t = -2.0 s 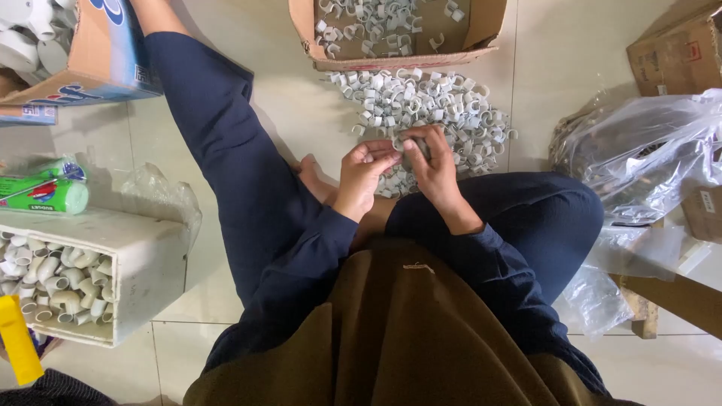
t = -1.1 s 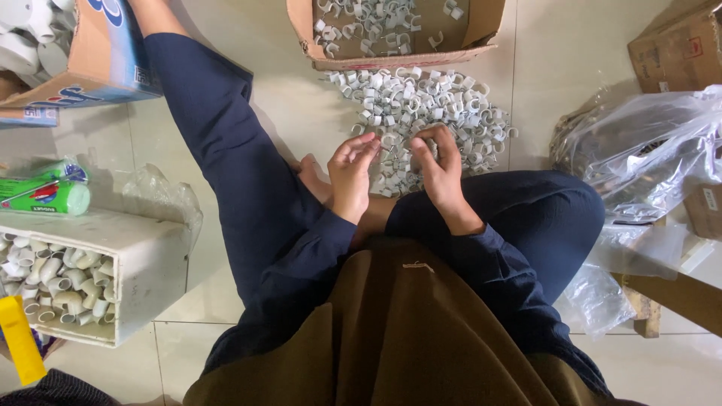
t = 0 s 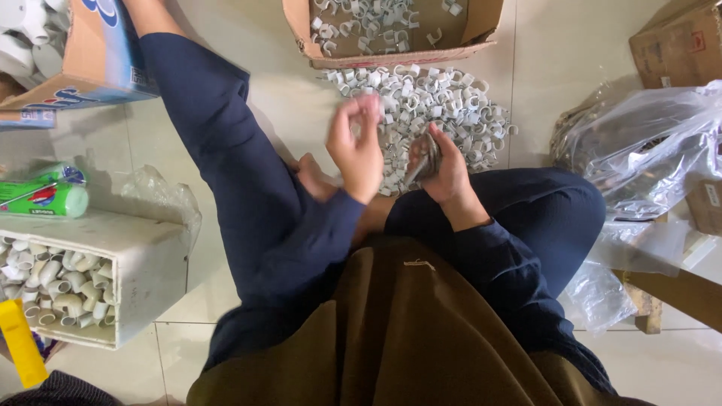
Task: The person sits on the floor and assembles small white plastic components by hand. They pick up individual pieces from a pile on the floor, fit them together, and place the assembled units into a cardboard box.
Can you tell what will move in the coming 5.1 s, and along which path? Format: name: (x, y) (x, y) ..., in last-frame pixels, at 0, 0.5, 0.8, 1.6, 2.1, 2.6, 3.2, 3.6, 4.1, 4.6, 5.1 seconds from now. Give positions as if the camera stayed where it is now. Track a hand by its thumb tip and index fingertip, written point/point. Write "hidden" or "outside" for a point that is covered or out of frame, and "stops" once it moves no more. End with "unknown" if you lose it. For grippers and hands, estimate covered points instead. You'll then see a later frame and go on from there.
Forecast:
grey cloth rag: (425, 160) (423, 148) (420, 147) (409, 149) (402, 159) (412, 152) (405, 153) (401, 168) (417, 151) (415, 159) (407, 166)
small white plastic clip: hidden hidden hidden (390, 146) (381, 145) (367, 133) (383, 147) (388, 145) hidden hidden hidden
left hand: (372, 105)/(371, 98) (363, 139)/(360, 140) (358, 168)/(361, 169) (382, 148)/(385, 146) (380, 140)/(381, 142) (362, 132)/(362, 131) (380, 147)/(378, 143) (382, 141)/(381, 141) (379, 53)/(376, 63) (361, 136)/(359, 137) (394, 151)/(394, 155)
right hand: (435, 124)/(425, 148) (419, 139)/(424, 128) (412, 138)/(412, 129) (394, 150)/(400, 142) (383, 156)/(395, 148) (392, 148)/(401, 135) (385, 154)/(391, 146) (402, 138)/(399, 156) (413, 143)/(421, 128) (414, 135)/(415, 140) (402, 133)/(403, 134)

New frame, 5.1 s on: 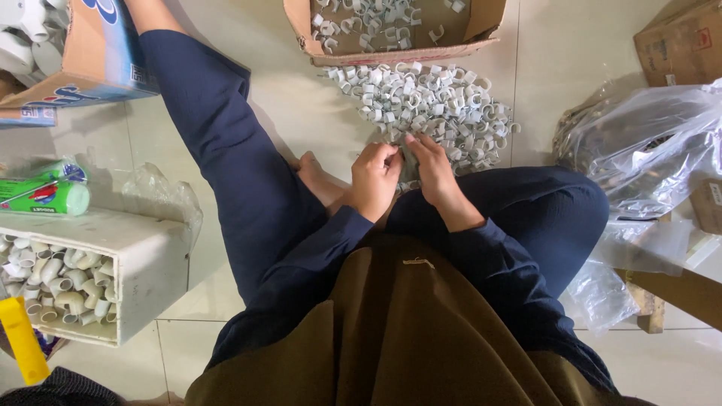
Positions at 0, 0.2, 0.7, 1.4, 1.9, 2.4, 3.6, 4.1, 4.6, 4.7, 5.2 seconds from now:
small white plastic clip: (396, 151) (392, 143) (398, 135) (378, 142) (387, 141) (391, 146) hidden hidden hidden hidden hidden
left hand: (396, 150)/(395, 154) (386, 144)/(386, 148) (392, 139)/(388, 142) (367, 144)/(373, 138) (382, 143)/(382, 139) (387, 144)/(386, 144) (367, 160)/(365, 157) (382, 158)/(386, 163) (387, 151)/(392, 158) (384, 152)/(388, 158) (379, 155)/(377, 158)
right hand: (404, 132)/(404, 133) (397, 135)/(398, 140) (398, 149)/(399, 136) (399, 146)/(402, 140) (388, 150)/(392, 136) (404, 138)/(394, 154) (419, 137)/(411, 139) (385, 147)/(393, 142) (390, 145)/(395, 142) (407, 131)/(399, 143) (400, 140)/(396, 142)

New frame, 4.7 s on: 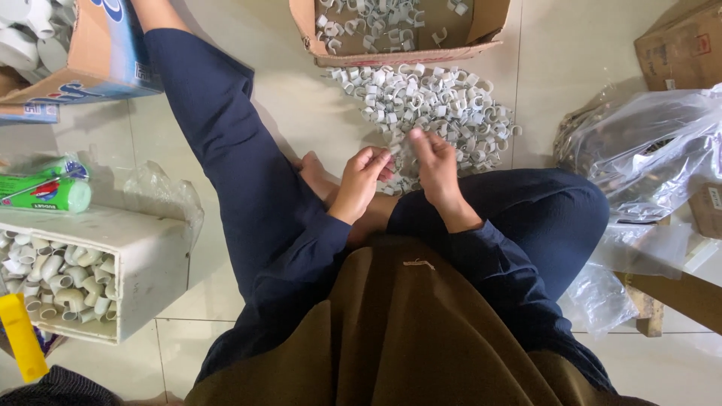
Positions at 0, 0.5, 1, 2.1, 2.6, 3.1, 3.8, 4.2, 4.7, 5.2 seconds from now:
grey cloth rag: (414, 151) (412, 156) (414, 149) (423, 140) (388, 165) (389, 167) (395, 169) (391, 166) (390, 163) (450, 153)
left hand: (388, 152)/(392, 158) (383, 155)/(381, 158) (381, 145)/(381, 146) (382, 149)/(379, 154) (365, 160)/(363, 162) (356, 162)/(357, 159) (359, 157)/(362, 155) (352, 158)/(353, 152) (357, 149)/(364, 148) (395, 42)/(389, 23)
right hand: (412, 131)/(404, 143) (404, 140)/(400, 143) (393, 156)/(401, 155) (408, 140)/(414, 128) (374, 160)/(376, 151) (372, 162)/(381, 155) (377, 158)/(386, 153) (368, 167)/(378, 161) (379, 161)/(378, 168) (452, 137)/(457, 137)

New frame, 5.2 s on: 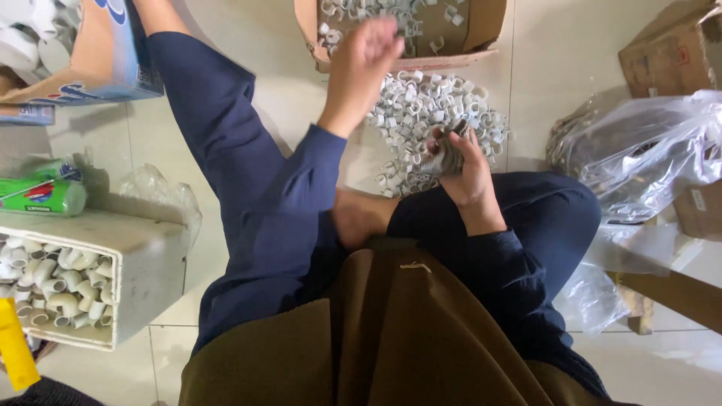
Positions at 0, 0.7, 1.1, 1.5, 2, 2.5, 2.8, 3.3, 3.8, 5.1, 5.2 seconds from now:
grey cloth rag: (450, 151) (438, 154) (425, 153) (424, 156) (420, 155) (435, 151) (419, 158) (434, 159) (414, 158) stops
left hand: (400, 42)/(394, 24) (395, 154)/(395, 156) (400, 161)/(405, 155) (403, 159)/(404, 157) (387, 154)/(386, 150) (392, 154)/(396, 152) (394, 156)/(395, 153) (382, 32)/outside (377, 183)/(372, 183) (394, 155)/(400, 164) (393, 153)/(391, 155)
right hand: (453, 136)/(457, 136) (442, 130)/(436, 132) (421, 139)/(411, 129) (421, 136)/(406, 135) (408, 151)/(405, 154) (426, 139)/(419, 130) (401, 156)/(407, 148) (425, 144)/(434, 135) (409, 163)/(396, 150) (407, 153)/(403, 152) (401, 163)/(405, 158)

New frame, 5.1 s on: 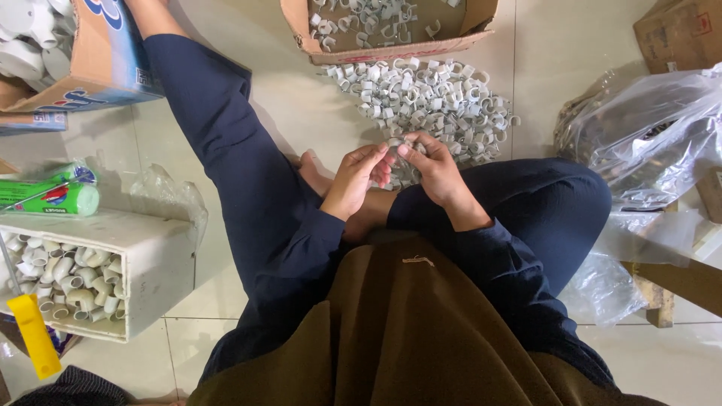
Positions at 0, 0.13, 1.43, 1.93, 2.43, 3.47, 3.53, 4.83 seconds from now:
grey cloth rag: (413, 152) (412, 153) (403, 155) (423, 151) (411, 144) (430, 136) (427, 137) (411, 145)
left hand: (386, 147)/(394, 157) (385, 146)/(385, 148) (380, 146)/(380, 143) (374, 9)/outside (399, 144)/(389, 140) (380, 114)/(377, 114) (378, 116)/(377, 115) (390, 143)/(386, 139)
right hand: (399, 145)/(397, 144) (394, 156)/(399, 150) (383, 157)/(386, 153) (418, 155)/(412, 145) (426, 131)/(421, 125) (417, 130)/(415, 130) (415, 131)/(415, 131) (400, 138)/(398, 135)

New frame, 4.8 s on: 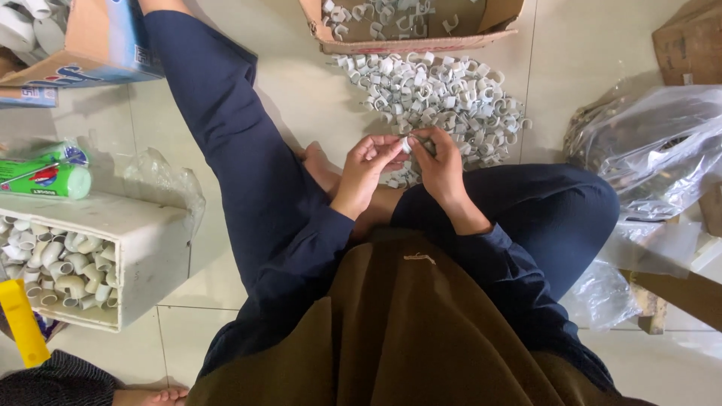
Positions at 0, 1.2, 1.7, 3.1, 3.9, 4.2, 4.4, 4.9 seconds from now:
small white plastic clip: (405, 143) (393, 134) (391, 148) (395, 141) (399, 142) (399, 142) (395, 145) (387, 138)
left hand: (404, 144)/(400, 139) (396, 140)/(392, 135) (385, 153)/(391, 151) (393, 149)/(392, 138) (391, 144)/(389, 142) (393, 145)/(394, 139) (391, 144)/(390, 141) (381, 139)/(384, 134)
right hand: (414, 139)/(412, 135) (423, 137)/(422, 129) (400, 155)/(406, 150) (403, 147)/(402, 134) (413, 138)/(410, 133) (399, 150)/(405, 135) (398, 151)/(408, 144) (424, 140)/(418, 132)

